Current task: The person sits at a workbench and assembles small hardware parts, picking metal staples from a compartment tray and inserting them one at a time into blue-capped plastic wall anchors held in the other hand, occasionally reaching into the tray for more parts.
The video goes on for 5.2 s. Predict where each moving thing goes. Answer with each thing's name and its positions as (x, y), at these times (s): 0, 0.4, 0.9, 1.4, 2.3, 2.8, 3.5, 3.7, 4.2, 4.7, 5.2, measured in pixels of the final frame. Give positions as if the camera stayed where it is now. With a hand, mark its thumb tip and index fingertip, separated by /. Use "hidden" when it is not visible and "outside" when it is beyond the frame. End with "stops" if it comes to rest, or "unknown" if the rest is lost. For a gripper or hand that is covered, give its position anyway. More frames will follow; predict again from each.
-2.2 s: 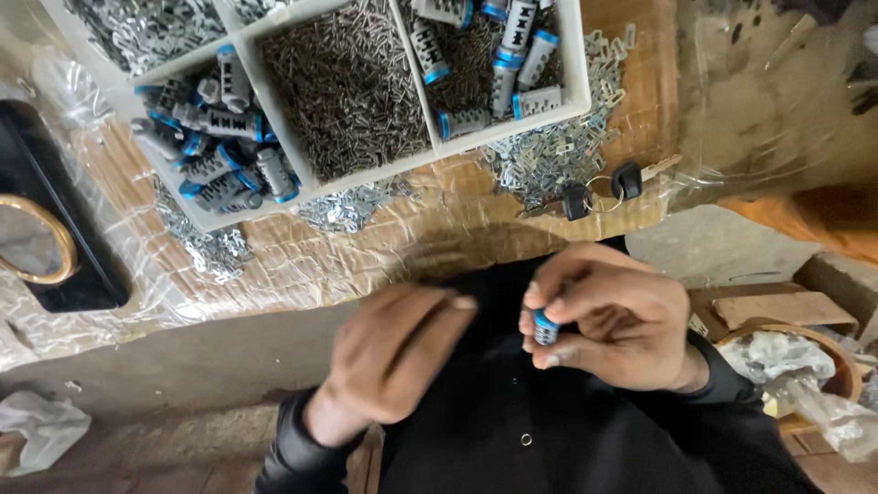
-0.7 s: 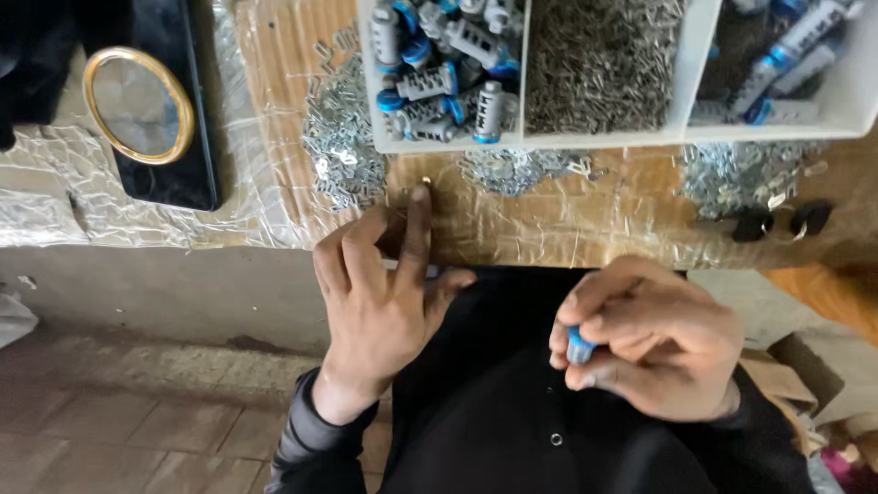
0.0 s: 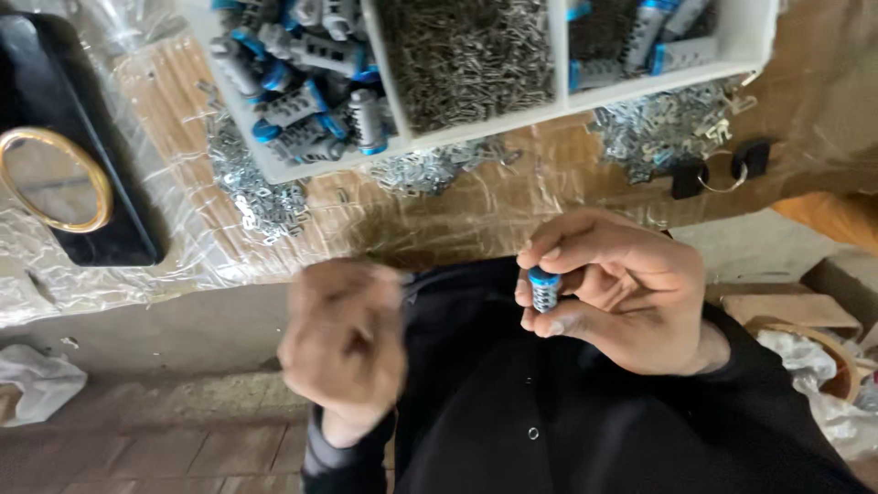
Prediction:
blue-capped grey lock cylinder: (545, 290) (567, 289) (583, 296) (572, 296) (571, 276) (568, 275) (516, 340) (488, 336) (566, 315) (572, 291) (526, 307)
left hand: (395, 287)/(399, 290) (504, 282)/(510, 286) (361, 201)/(359, 189) (467, 6)/outside (396, 61)/(388, 72) (544, 294)/(529, 286) (444, 311)/(416, 291) (412, 264)/(351, 219) (467, 304)/(470, 308) (554, 317)/(574, 309) (508, 311)/(508, 310)
right hand: (547, 316)/(547, 259) (573, 315)/(576, 262) (590, 321)/(587, 272) (579, 322)/(575, 278) (572, 305)/(576, 258) (563, 306)/(584, 257) (526, 364)/(512, 321) (509, 364)/(493, 325) (578, 336)/(577, 293) (581, 324)/(575, 284) (538, 327)/(529, 282)

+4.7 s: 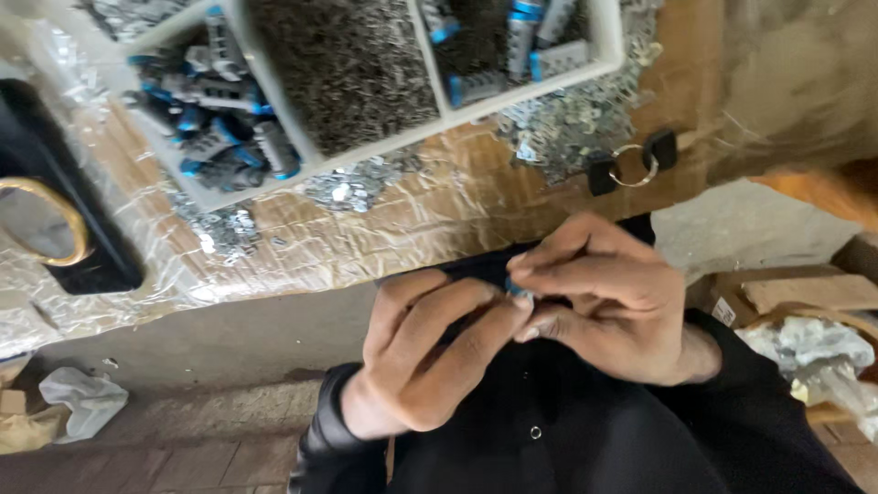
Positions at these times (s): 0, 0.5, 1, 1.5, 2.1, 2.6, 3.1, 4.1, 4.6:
blue-capped grey lock cylinder: (520, 292) (474, 310) (521, 302) (534, 319) (508, 295) (518, 310) (533, 292) (585, 303) (577, 305)
left hand: (500, 319)/(507, 310) (454, 316)/(446, 315) (469, 246)/(431, 198) (445, 267)/(439, 251) (496, 322)/(492, 312) (451, 256)/(430, 216) (511, 307)/(507, 306) (475, 248)/(485, 207) (493, 257)/(474, 221)
right hand: (532, 324)/(521, 285) (489, 329)/(473, 286) (529, 325)/(519, 276) (541, 339)/(531, 289) (526, 321)/(505, 274) (530, 336)/(518, 286) (541, 318)/(533, 270) (583, 332)/(586, 277) (579, 332)/(588, 285)

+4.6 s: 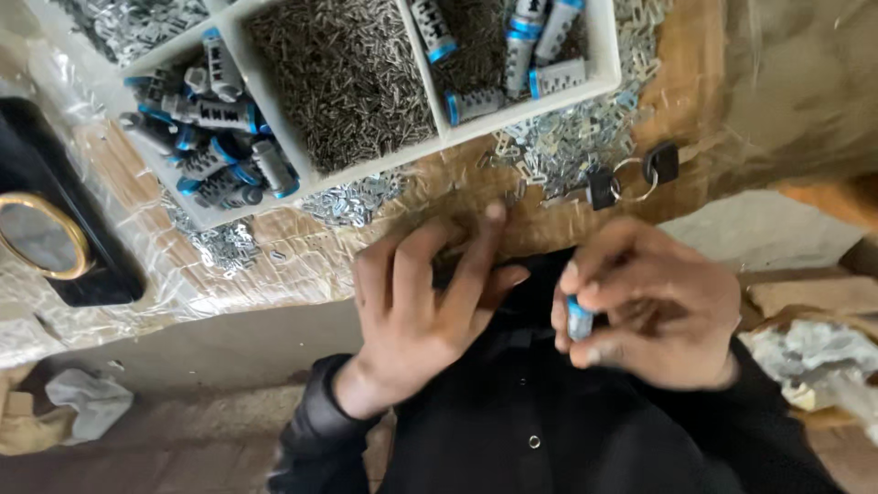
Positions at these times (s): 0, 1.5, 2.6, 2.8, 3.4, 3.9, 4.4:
blue-capped grey lock cylinder: (579, 318) (464, 352) (516, 311) (506, 318) (697, 260) (479, 314) (518, 332)
pair of black-headed keys on a ring: (632, 178) (632, 178) (632, 178) (632, 178) (632, 178) (405, 353) (451, 385)
left hand: (495, 269)/(474, 233) (431, 355)/(410, 339) (494, 339)/(493, 336) (489, 344)/(503, 331) (585, 256)/(622, 206) (449, 353)/(433, 341) (446, 377)/(475, 373)
right hand: (582, 346)/(591, 299) (487, 379)/(462, 333) (524, 339)/(518, 291) (519, 345)/(510, 300) (706, 293)/(706, 246) (507, 319)/(487, 290) (535, 341)/(532, 312)

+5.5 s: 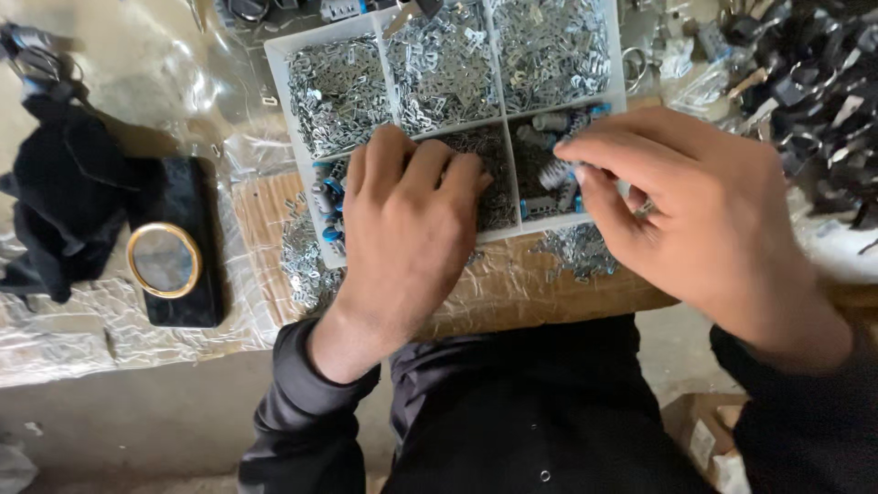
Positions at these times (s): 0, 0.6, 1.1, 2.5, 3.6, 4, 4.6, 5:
blue-capped grey lock cylinder: (558, 170) (544, 145) (528, 178) (530, 169) (517, 190) (530, 159) (514, 188) (526, 170)
left hand: (462, 182)/(459, 172) (482, 180)/(472, 156) (493, 199)/(485, 175) (472, 181)/(476, 161) (482, 219)/(456, 205) (476, 184)/(473, 165) (490, 217)/(462, 195) (484, 182)/(472, 166)
right hand: (580, 170)/(572, 153) (553, 162)/(547, 107) (528, 202)/(545, 154) (532, 199)/(548, 149) (526, 220)/(537, 179) (524, 181)/(534, 135) (521, 206)/(533, 191) (527, 201)/(541, 150)

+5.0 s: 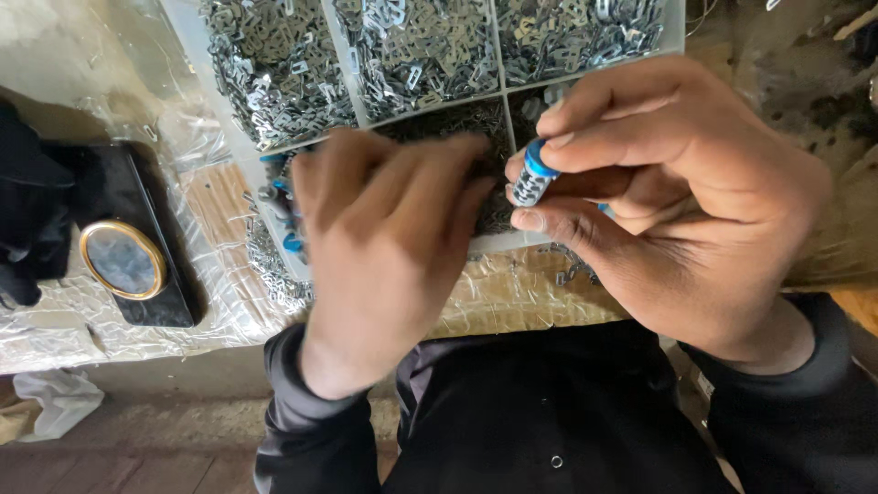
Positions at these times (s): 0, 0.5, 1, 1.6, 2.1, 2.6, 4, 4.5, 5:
blue-capped grey lock cylinder: (532, 174) (528, 193) (523, 203) (532, 195) (518, 197) (511, 197) (477, 255) (565, 236) (644, 345)
left hand: (479, 178)/(461, 163) (486, 212)/(456, 198) (486, 194)/(454, 186) (488, 218)/(446, 195) (483, 224)/(441, 206) (487, 228)/(429, 203) (475, 270)/(448, 238) (420, 262)/(406, 241) outside
right hand: (534, 207)/(555, 143) (536, 217)/(551, 164) (532, 224)/(551, 176) (536, 221)/(556, 171) (528, 222)/(538, 186) (522, 225)/(532, 183) (497, 266)/(499, 263) (587, 282)/(597, 236) (636, 362)/(668, 341)

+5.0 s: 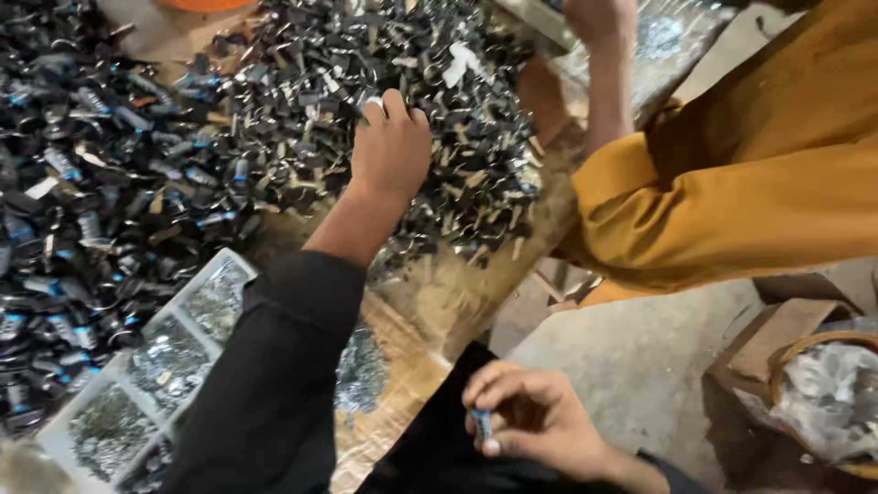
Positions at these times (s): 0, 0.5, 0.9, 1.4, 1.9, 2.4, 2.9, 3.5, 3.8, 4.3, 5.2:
blue-capped grey lock cylinder: (483, 425) (473, 424) (495, 388) (450, 347) (465, 459) outside outside outside outside (437, 493) outside
pair of black-headed keys on a ring: hidden (300, 333) outside (413, 384) stops
left hand: (418, 131)/(414, 101) (322, 314)/(314, 295) outside (398, 456)/(388, 440) outside outside outside outside outside outside/(393, 486) outside
right hand: (494, 443)/(489, 410) (483, 442)/(473, 411) (512, 411)/(500, 374) (466, 374)/(466, 332) (484, 493)/(455, 424) outside outside outside outside outside/(428, 469) outside/(414, 480)

